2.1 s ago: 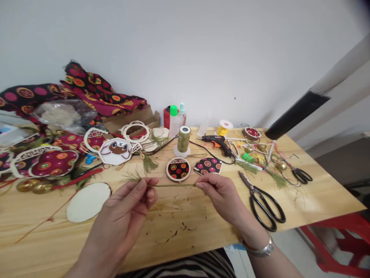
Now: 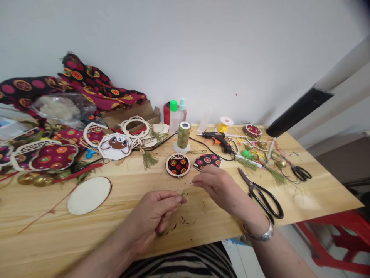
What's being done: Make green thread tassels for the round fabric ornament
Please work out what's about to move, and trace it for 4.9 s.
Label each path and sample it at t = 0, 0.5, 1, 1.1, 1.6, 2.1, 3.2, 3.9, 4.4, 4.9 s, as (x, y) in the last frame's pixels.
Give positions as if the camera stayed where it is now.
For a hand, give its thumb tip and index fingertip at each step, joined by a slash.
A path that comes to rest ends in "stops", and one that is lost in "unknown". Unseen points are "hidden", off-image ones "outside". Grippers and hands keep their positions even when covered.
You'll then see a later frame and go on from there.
green thread bundle: (176, 207) (165, 220) (165, 216) (166, 216) (175, 200) (168, 203) (163, 216) (163, 219) (172, 203) (172, 205)
large black scissors: (259, 192) (259, 192) (259, 192) (259, 192) (259, 192) (259, 192) (259, 216) (197, 227) stops
left hand: (185, 194)/(186, 202) (179, 196)/(182, 202) (175, 197)/(178, 202) (176, 198)/(179, 202) (176, 200)/(180, 207) (171, 195)/(174, 202) (172, 194)/(175, 198) (171, 199)/(176, 205) (175, 203)/(181, 204) (177, 206)/(184, 206)
right hand: (198, 181)/(193, 186) (215, 148)/(212, 150) (227, 139)/(223, 143) (227, 143)/(224, 147) (218, 149)/(219, 158) (243, 163)/(230, 150) (261, 234)/(235, 215) (199, 257)/(197, 242) (190, 253)/(187, 240) (191, 253)/(187, 243)

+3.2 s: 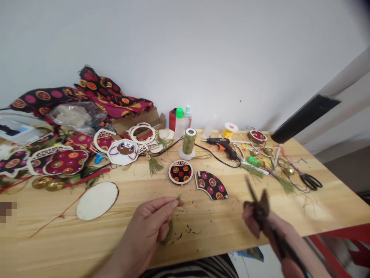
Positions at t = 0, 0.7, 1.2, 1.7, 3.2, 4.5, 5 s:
green thread bundle: (171, 224) (170, 228) (179, 211) (179, 213) (153, 223) (155, 213) (159, 202)
large black scissors: (271, 228) (206, 238) (207, 235) (207, 236) (265, 202) stops
left hand: (179, 202)/(182, 205) (178, 207)/(183, 213) (182, 210)/(188, 212) (184, 214)/(191, 214) (154, 200)/(154, 193) (159, 196)/(163, 196) (162, 195)/(165, 195)
right hand: (273, 247)/(243, 225) (208, 270)/(205, 254) (199, 265)/(195, 250) (200, 265)/(196, 254) (261, 205)/(268, 214) (193, 204)/(190, 212) (192, 195)/(191, 203)

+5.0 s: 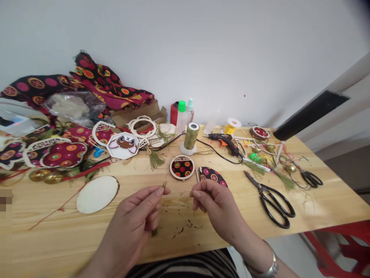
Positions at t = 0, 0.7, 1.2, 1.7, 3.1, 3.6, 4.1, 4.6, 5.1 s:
green thread bundle: (161, 197) (170, 197) (170, 198) (171, 199) (184, 195) (187, 194) (185, 201) (178, 191) (174, 187)
left hand: (164, 190)/(167, 190) (169, 181)/(177, 183) (170, 181)/(177, 181) (174, 183)/(179, 182) (188, 194)/(189, 204) (190, 195)/(187, 212) (190, 198)/(189, 214) (179, 190)/(185, 192) (173, 172)/(178, 165)
right hand: (195, 191)/(194, 198) (173, 192)/(174, 202) (172, 194)/(173, 206) (176, 191)/(173, 197) (186, 186)/(192, 195) (191, 179)/(186, 188) (185, 195)/(188, 200) (188, 181)/(177, 167) (176, 179)/(168, 196)

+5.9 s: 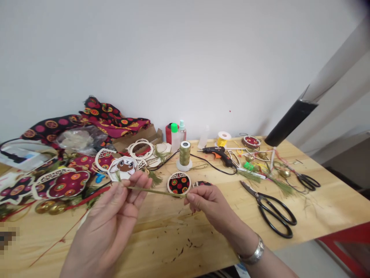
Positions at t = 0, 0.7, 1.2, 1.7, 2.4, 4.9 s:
green thread bundle: (155, 192) (180, 213) (181, 217) (178, 210) (179, 214) (166, 240)
large black scissors: (267, 205) (267, 205) (267, 205) (267, 205) (267, 205) (200, 242)
left hand: (127, 185)/(132, 176) (152, 214)/(157, 188) (182, 221)/(192, 201) (175, 230)/(189, 225) (179, 216)/(178, 233) (175, 222)/(178, 229)
right hand: (187, 194)/(183, 204) (188, 211)/(186, 224) (188, 213)/(187, 229) (191, 219)/(182, 232) (204, 188)/(201, 194) (201, 274)/(206, 270)

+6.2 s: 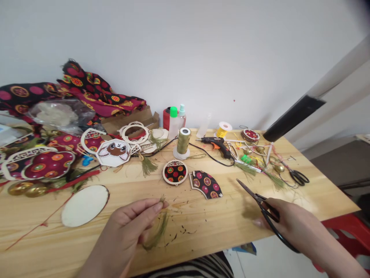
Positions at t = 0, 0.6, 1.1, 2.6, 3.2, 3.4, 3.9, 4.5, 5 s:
large black scissors: (267, 212) (261, 198) stops
left hand: (163, 205)/(166, 205) (164, 207)/(166, 207) (162, 207)/(163, 207) (166, 199)/(171, 198) (170, 201)/(176, 196) (172, 205)/(177, 198) (173, 206)/(176, 201) (163, 195)/(167, 186) (173, 198)/(178, 189)
right hand: (259, 217)/(269, 220) (261, 196)/(272, 204) (226, 184)/(222, 189) (214, 202)/(214, 209) (182, 207)/(174, 211) (182, 195)/(180, 196) (192, 183)/(190, 184) (190, 190)/(191, 193) (170, 210)/(172, 217)

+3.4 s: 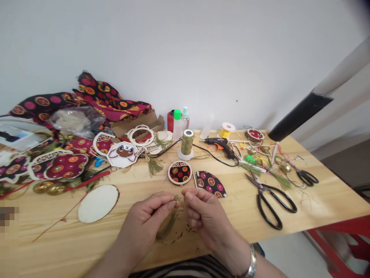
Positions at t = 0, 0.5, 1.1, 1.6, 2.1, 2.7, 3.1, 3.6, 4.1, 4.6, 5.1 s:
green thread bundle: (171, 221) (170, 221) (171, 219) (171, 220) (171, 222) (169, 228) (170, 224) (171, 227) (175, 222) (177, 213) (179, 212)
left hand: (177, 203)/(182, 196) (178, 204)/(181, 200) (169, 193)/(173, 185) (178, 196)/(183, 188) (179, 201)/(185, 194) (180, 207)/(188, 211) (180, 205)/(186, 212) (186, 210)/(193, 209) (186, 212)/(190, 220) (181, 199)/(192, 202) (182, 200)/(192, 205)
right hand: (187, 194)/(185, 194) (196, 182)/(194, 184) (195, 189)/(196, 192) (176, 208)/(178, 215) (175, 212)/(183, 222) (173, 220)/(176, 226) (176, 217)/(177, 217) (179, 217)/(175, 205) (181, 208)/(183, 212) (183, 196)/(191, 204) (185, 190)/(190, 197)

